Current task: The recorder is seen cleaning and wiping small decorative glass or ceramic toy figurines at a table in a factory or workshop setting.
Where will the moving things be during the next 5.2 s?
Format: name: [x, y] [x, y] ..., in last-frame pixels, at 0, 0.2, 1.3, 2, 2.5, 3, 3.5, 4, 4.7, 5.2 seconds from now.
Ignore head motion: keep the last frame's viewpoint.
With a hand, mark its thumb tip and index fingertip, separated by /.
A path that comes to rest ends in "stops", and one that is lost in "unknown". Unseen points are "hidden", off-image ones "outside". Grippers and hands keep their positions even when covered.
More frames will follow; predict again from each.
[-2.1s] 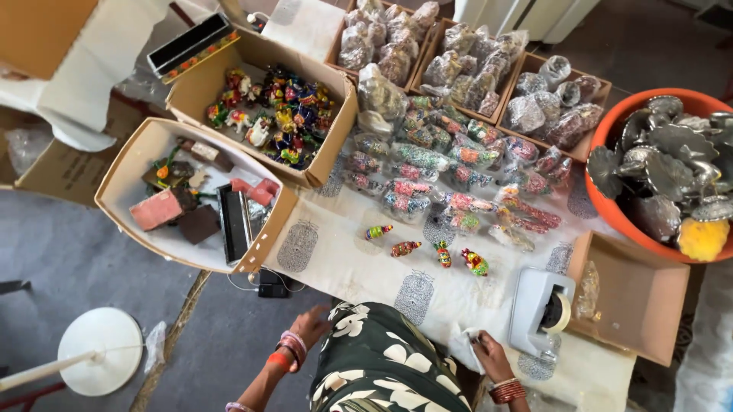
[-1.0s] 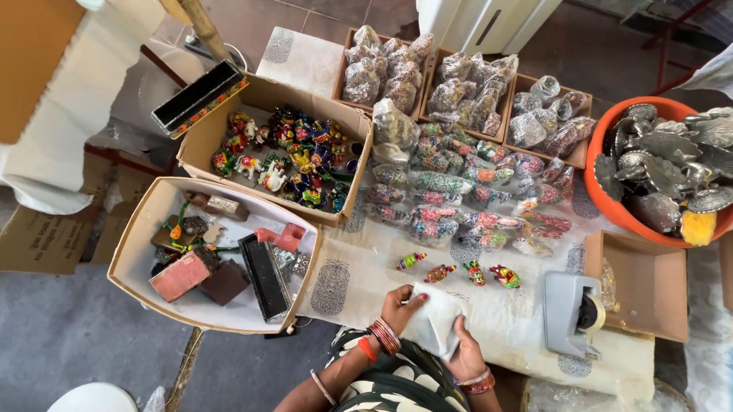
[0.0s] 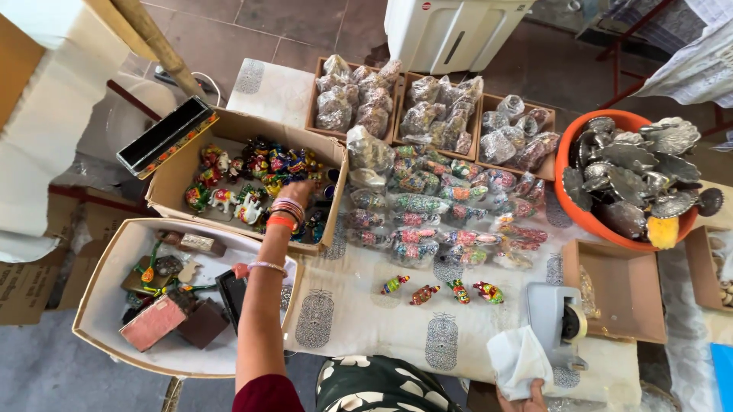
white wiping cloth: [519, 360] [517, 351] [512, 320] [512, 315] [539, 325] [465, 294] [547, 321] [503, 276] [496, 289] [489, 270]
left hand: [306, 192]/[310, 190] [302, 179]/[303, 170] [369, 253]/[380, 242] [370, 251]/[382, 235] [413, 284]/[415, 267] [467, 295]/[463, 273] [473, 318]/[485, 333] [442, 328]/[450, 334] [472, 288]/[478, 265] [475, 289]/[485, 275]
right hand: [543, 375]/[526, 361] [541, 365]/[526, 351] [537, 330]/[523, 315] [535, 327]/[522, 313] [554, 334]/[539, 315] [457, 313]/[443, 309] [563, 320]/[551, 302] [492, 282]/[506, 265] [489, 302]/[498, 272] [489, 291]/[479, 275]

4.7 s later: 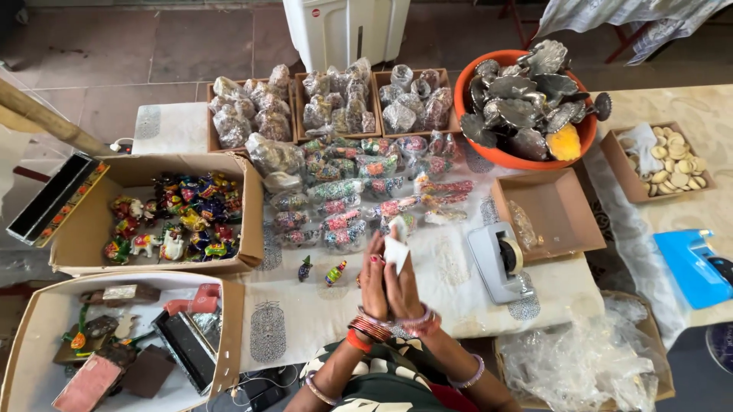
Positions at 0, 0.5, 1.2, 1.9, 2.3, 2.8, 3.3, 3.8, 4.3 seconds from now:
white wiping cloth: [396, 250] [400, 237] [395, 259] [396, 216] [385, 249] [380, 252] [382, 256] [378, 254] [387, 265]
red and green painted figurine: hidden hidden [382, 243] [382, 262] [370, 247] [367, 240] [369, 242] [368, 246] [368, 249]
left hand: [373, 256]/[379, 234] [383, 256]/[392, 241] [369, 241]/[387, 231] [362, 250]/[383, 242] [353, 243]/[374, 232] [363, 248]/[367, 238] [360, 245]/[368, 236] [365, 248]/[374, 239] [356, 240]/[367, 231]
right hand: [391, 263]/[397, 233] [403, 255]/[396, 245] [387, 277]/[399, 248] [400, 223]/[393, 204] [371, 269]/[385, 235] [372, 269]/[380, 239] [370, 270]/[381, 242] [369, 276]/[383, 245] [385, 271]/[379, 247]

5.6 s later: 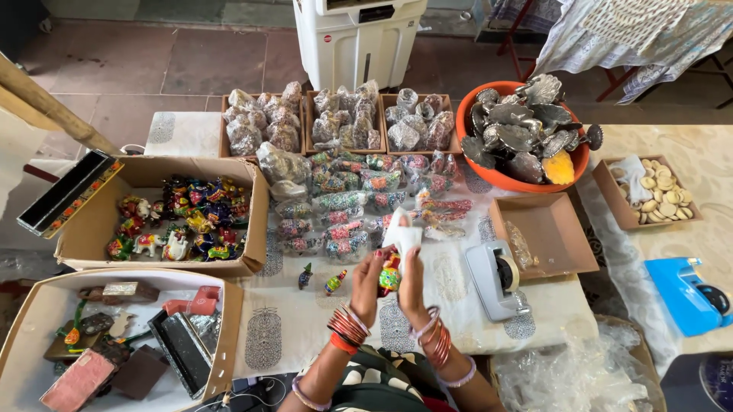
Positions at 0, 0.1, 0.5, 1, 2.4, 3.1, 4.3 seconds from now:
white wiping cloth: [402, 236] [403, 233] [392, 251] [393, 255] [390, 239] [373, 282] [369, 283]
red and green painted figurine: [389, 275] [391, 275] [378, 275] [375, 265] [374, 262] [359, 250] [359, 253]
left hand: [377, 254]/[391, 249] [380, 261]/[392, 253] [374, 259]/[381, 249] [376, 261]/[378, 247] [373, 257]/[382, 242] [354, 250]/[363, 238] [353, 256]/[361, 247]
right hand: [417, 250]/[394, 239] [418, 245]/[396, 240] [396, 267]/[387, 253] [389, 267]/[394, 239] [389, 256]/[386, 234] [368, 299]/[378, 264] [363, 304]/[373, 272]

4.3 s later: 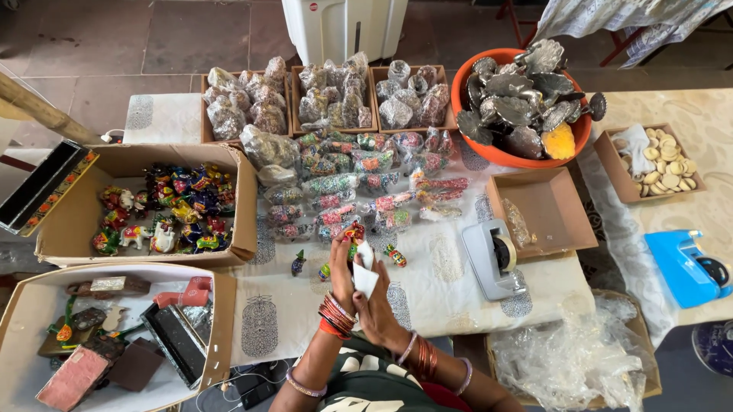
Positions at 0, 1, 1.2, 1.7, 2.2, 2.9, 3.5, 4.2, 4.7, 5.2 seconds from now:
white wiping cloth: [364, 272] [373, 252] [365, 258] [362, 277] [358, 270] [371, 249] [389, 229] [376, 243] [375, 246] [407, 243]
red and green painted figurine: [354, 240] [357, 247] [354, 241] [359, 243] [365, 246] [360, 267] [369, 256] stops
left hand: [348, 244]/[356, 235] [353, 245]/[362, 236] [348, 248]/[356, 239] [350, 245]/[358, 239] [342, 244]/[367, 241] [340, 256]/[367, 241] [361, 245]/[367, 236] [368, 249]/[371, 240] [363, 248]/[362, 237] [353, 243]/[354, 233]
right hand: [358, 295]/[368, 260] [373, 267]/[376, 241] [364, 278]/[367, 241] [354, 295]/[358, 257] [360, 282]/[363, 247] [368, 258]/[369, 231] [396, 240]/[386, 231] [372, 269]/[382, 238] [375, 262]/[378, 230] [419, 256]/[418, 244]

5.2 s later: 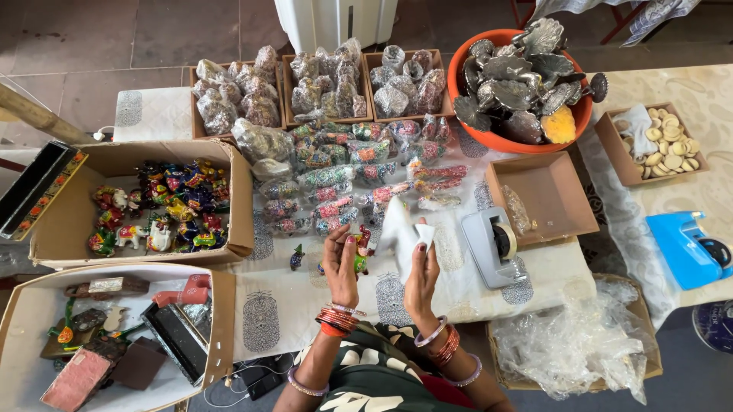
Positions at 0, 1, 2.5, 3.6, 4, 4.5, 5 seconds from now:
white wiping cloth: [404, 237] [380, 222] [374, 265] [374, 278] [385, 282] [380, 280] [382, 271]
red and green painted figurine: [361, 250] [370, 261] [353, 244] [341, 241] [362, 251] [363, 240] [356, 236]
left hand: [349, 239]/[349, 228] [357, 243]/[367, 241] [368, 246]/[347, 236] [352, 243]/[326, 231] [374, 254]/[346, 238] [374, 252]/[353, 239] [361, 247]/[337, 233]
right hand: [417, 250]/[415, 237] [379, 242]/[383, 214] [375, 271]/[372, 246] [380, 267]/[368, 255] [383, 252]/[373, 241] [391, 253]/[370, 248] [397, 261]/[372, 249]

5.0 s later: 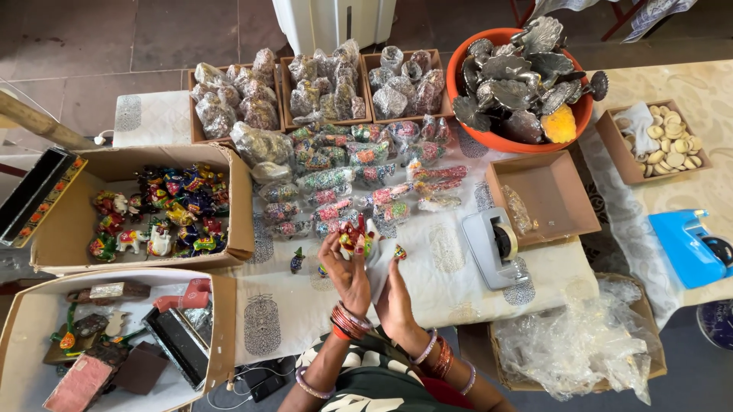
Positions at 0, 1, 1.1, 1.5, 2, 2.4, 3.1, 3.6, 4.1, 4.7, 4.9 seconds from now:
white wiping cloth: [380, 272] [383, 251] [374, 275] [383, 240] [366, 246] [371, 257] [381, 238] [357, 259] [357, 259] [369, 263] [381, 246]
red and green painted figurine: [354, 238] [362, 253] [350, 245] [367, 252] [361, 267] [360, 272] [371, 270] hidden hidden [350, 258] [370, 271]
left hand: [359, 249]/[335, 235] [353, 249]/[341, 229] [342, 245]/[331, 224] [358, 255]/[356, 228] [353, 254]/[366, 250] [363, 256]/[371, 248] [369, 248]/[379, 242] [355, 249]/[375, 239] [369, 261]/[377, 248] [339, 247]/[355, 238] [355, 252]/[371, 244]
right hand: [395, 262]/[370, 250] [402, 267]/[380, 250] [391, 289]/[374, 259] [393, 262]/[380, 233] [370, 275]/[365, 235] [370, 289]/[371, 249] [383, 263]/[386, 223] [362, 299]/[349, 258] [361, 299]/[353, 261] [370, 304]/[374, 267] [385, 281]/[383, 240]

